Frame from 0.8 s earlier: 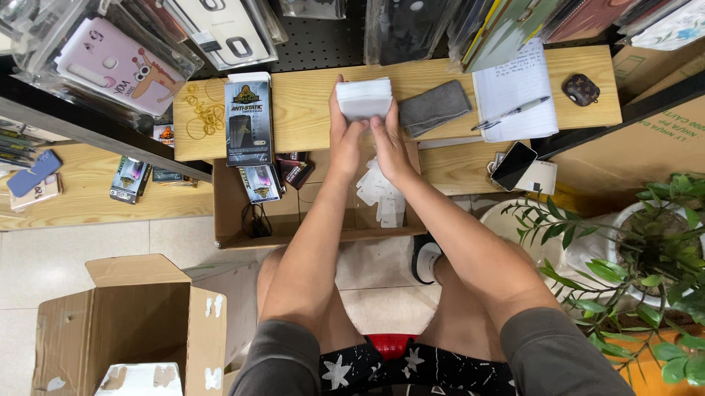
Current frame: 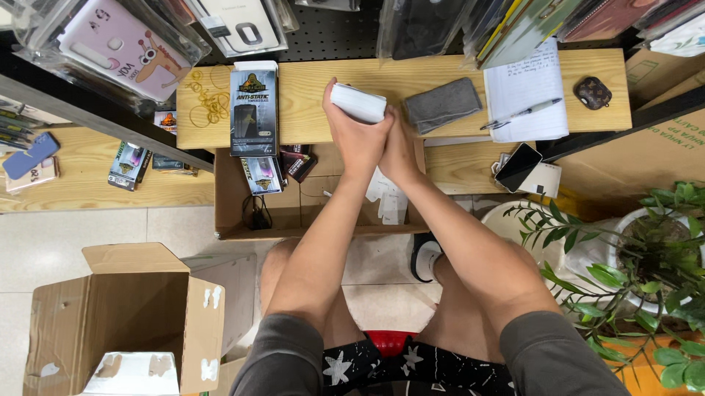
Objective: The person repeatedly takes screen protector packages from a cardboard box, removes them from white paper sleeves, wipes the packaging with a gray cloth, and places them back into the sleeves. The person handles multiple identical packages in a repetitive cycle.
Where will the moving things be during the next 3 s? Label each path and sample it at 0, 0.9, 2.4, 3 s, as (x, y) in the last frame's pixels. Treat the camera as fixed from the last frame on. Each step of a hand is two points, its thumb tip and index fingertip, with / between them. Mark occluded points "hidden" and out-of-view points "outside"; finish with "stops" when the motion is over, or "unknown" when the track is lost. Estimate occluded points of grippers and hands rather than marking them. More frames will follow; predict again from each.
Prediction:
stack of white paper sleeves: (358, 103) (413, 155) outside outside
blue anti-static screen protector box: (253, 110) (351, 146) outside outside
left hand: (392, 110)/(329, 78) (359, 197)/(324, 152) outside outside
right hand: (368, 128)/(381, 106) (398, 162)/(406, 141) outside outside

